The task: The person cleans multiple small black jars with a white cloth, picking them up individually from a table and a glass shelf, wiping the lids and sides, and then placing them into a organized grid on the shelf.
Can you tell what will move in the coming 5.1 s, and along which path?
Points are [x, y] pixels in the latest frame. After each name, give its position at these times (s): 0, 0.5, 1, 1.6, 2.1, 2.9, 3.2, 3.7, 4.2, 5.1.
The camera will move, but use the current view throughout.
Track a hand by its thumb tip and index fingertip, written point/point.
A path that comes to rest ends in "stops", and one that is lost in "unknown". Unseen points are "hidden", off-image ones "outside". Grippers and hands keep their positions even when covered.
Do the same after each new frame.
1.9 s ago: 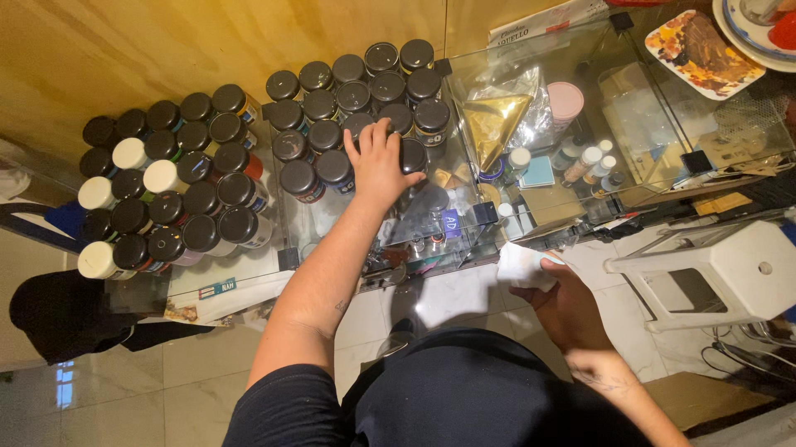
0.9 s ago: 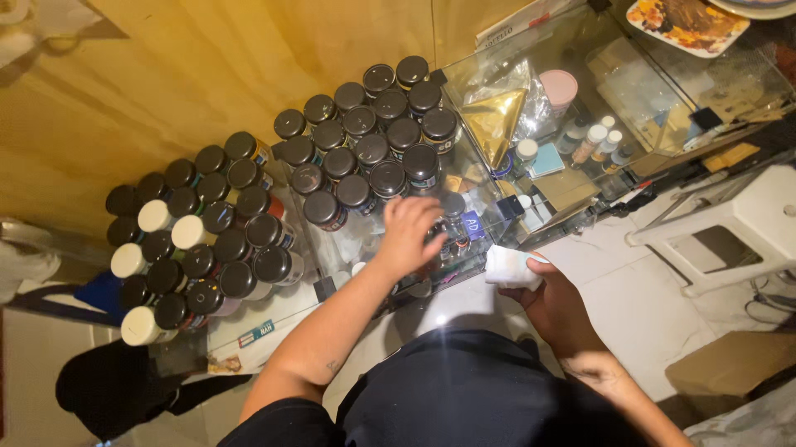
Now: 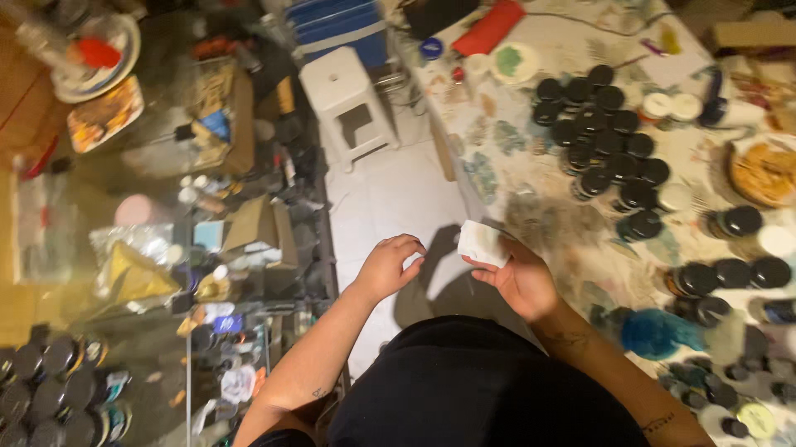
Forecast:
white cloth: [483, 243] [639, 300] [694, 312] [726, 295] [753, 214] [573, 219] [384, 327] [166, 383] [140, 380] [174, 284]
teal jar with black lid: [642, 226] [642, 226] [646, 235] [665, 241] [659, 250] [518, 253] [392, 333] [189, 412] [77, 420] [84, 346]
left hand: [421, 261]/[423, 256] [582, 258]/[590, 249] [648, 251]/[661, 218] [666, 260]/[686, 220] [669, 244]/[692, 215] [542, 294]/[513, 223] [410, 341]/[398, 285] [158, 427]/[179, 372] [95, 421]/[49, 424] [118, 359]/[69, 343]
right hand: [499, 232]/[484, 235] [656, 295]/[647, 289] [710, 324]/[693, 300] [742, 310]/[723, 282] [742, 268]/[758, 205] [596, 242]/[568, 212] [405, 358]/[371, 306] [175, 390]/[167, 376] [136, 371]/[141, 375] [174, 265]/[172, 286]

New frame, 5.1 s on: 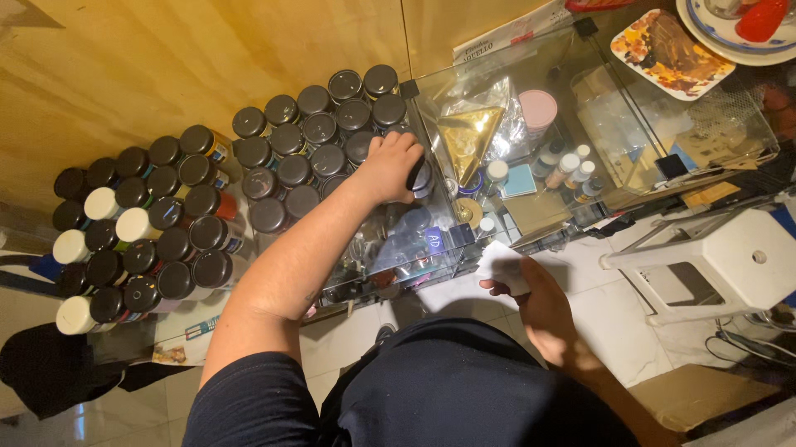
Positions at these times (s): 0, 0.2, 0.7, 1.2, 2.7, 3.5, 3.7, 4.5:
white cloth: [501, 266] [506, 268] [506, 287] [492, 372] outside outside outside outside
left hand: [408, 203]/[417, 155] [408, 199]/[414, 155] [417, 198]/[420, 151] [466, 289]/[492, 274] outside outside outside outside
right hand: [523, 262]/[498, 264] [525, 264]/[502, 266] [528, 288]/[503, 283] [512, 382]/[502, 360] outside outside outside outside

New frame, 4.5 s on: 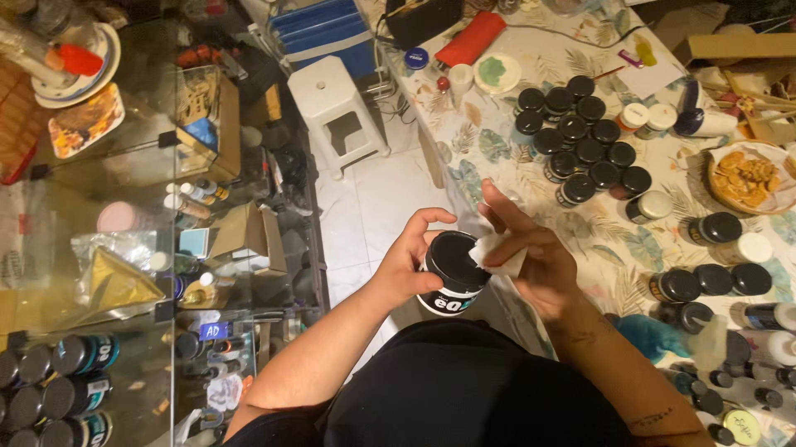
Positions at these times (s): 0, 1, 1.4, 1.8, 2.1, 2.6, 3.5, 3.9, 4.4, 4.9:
white cloth: [498, 252] [147, 321] [148, 350] [256, 283] [267, 278] [250, 317] [209, 392] [231, 378] [348, 280] [542, 253]
white jar with black lid: [453, 272] [150, 357] [155, 339] [197, 356] [182, 428] outside outside outside stops
left hand: [445, 292]/[452, 221] [81, 366]/[156, 304] [112, 350]/[141, 307] [141, 393]/[181, 330] outside/[168, 425] outside outside outside [293, 331]/[295, 328] [475, 236]/[480, 234]
right hand: [531, 252]/[486, 261] [172, 337]/[146, 305] [188, 365]/[141, 341] [247, 247]/[260, 278] [260, 258]/[266, 274] [246, 301]/[244, 317] [200, 372]/[203, 391] [228, 359]/[223, 378] [350, 282]/[341, 263] [559, 248]/[551, 243]

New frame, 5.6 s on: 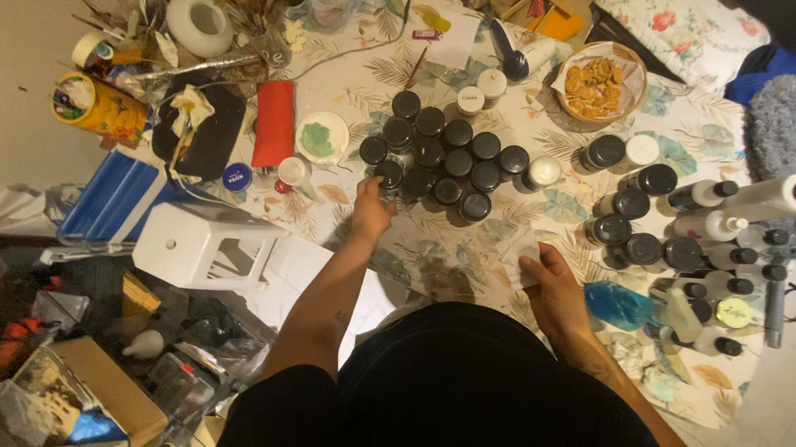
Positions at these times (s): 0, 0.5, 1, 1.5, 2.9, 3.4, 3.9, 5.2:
white cloth: [527, 263] [509, 251] [478, 218] [495, 418] outside outside outside outside
light blue jar with black lid: [388, 175] [388, 181] [411, 245] [465, 398] outside outside outside outside
left hand: [393, 202]/[381, 179] [394, 200]/[385, 165] [427, 266]/[388, 211] [517, 420]/[438, 330] outside outside outside outside
right hand: [521, 258]/[525, 246] [513, 251]/[512, 242] [484, 225]/[480, 209] [517, 435]/[480, 423] outside outside outside outside

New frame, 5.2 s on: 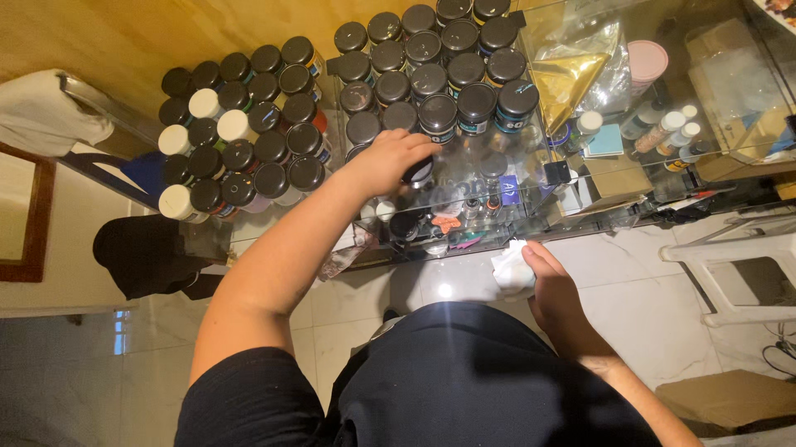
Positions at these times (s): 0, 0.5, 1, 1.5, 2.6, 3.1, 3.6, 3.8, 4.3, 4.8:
white cloth: [512, 267] [511, 272] [504, 279] [511, 366] outside outside outside outside outside outside
light blue jar with black lid: [417, 170] [408, 162] [401, 154] stops
left hand: [401, 191]/[437, 151] [400, 181]/[420, 147] [430, 212]/[446, 186] [467, 322]/[487, 321] outside outside outside outside outside outside
right hand: [525, 272]/[521, 245] [524, 283]/[524, 254] [508, 278]/[514, 254] [526, 374]/[521, 363] outside outside outside outside outside outside

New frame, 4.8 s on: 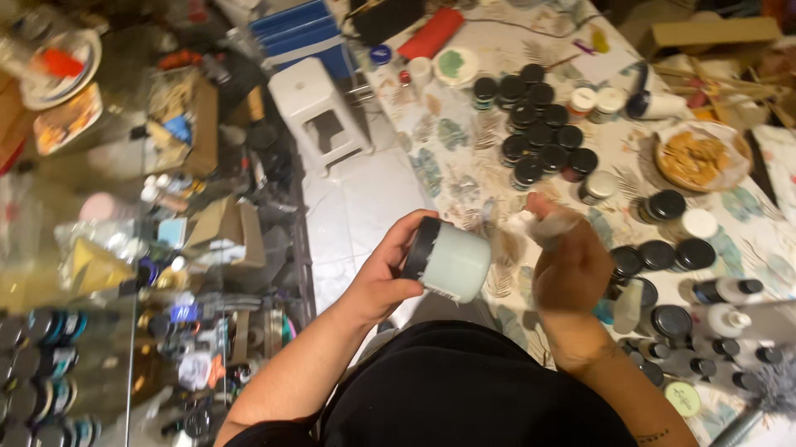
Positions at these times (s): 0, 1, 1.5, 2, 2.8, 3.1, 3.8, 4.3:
white cloth: [542, 225] outside outside [144, 406] [153, 333] [183, 318] [188, 341] [251, 322]
pale mint jar with black lid: [448, 260] outside outside [40, 403] [47, 404] [55, 402] stops
left hand: [423, 293]/[428, 212] outside outside [72, 403]/[28, 400] [81, 407]/[11, 412] [153, 390]/[139, 384] [197, 338]/[197, 331] [209, 322]/[225, 310]
right hand: [566, 214]/[534, 217] [176, 439]/[172, 418] outside/[137, 439] [140, 396]/[134, 398] [142, 328]/[144, 332] [174, 320]/[175, 320] [189, 359]/[181, 323] [271, 327]/[274, 317]

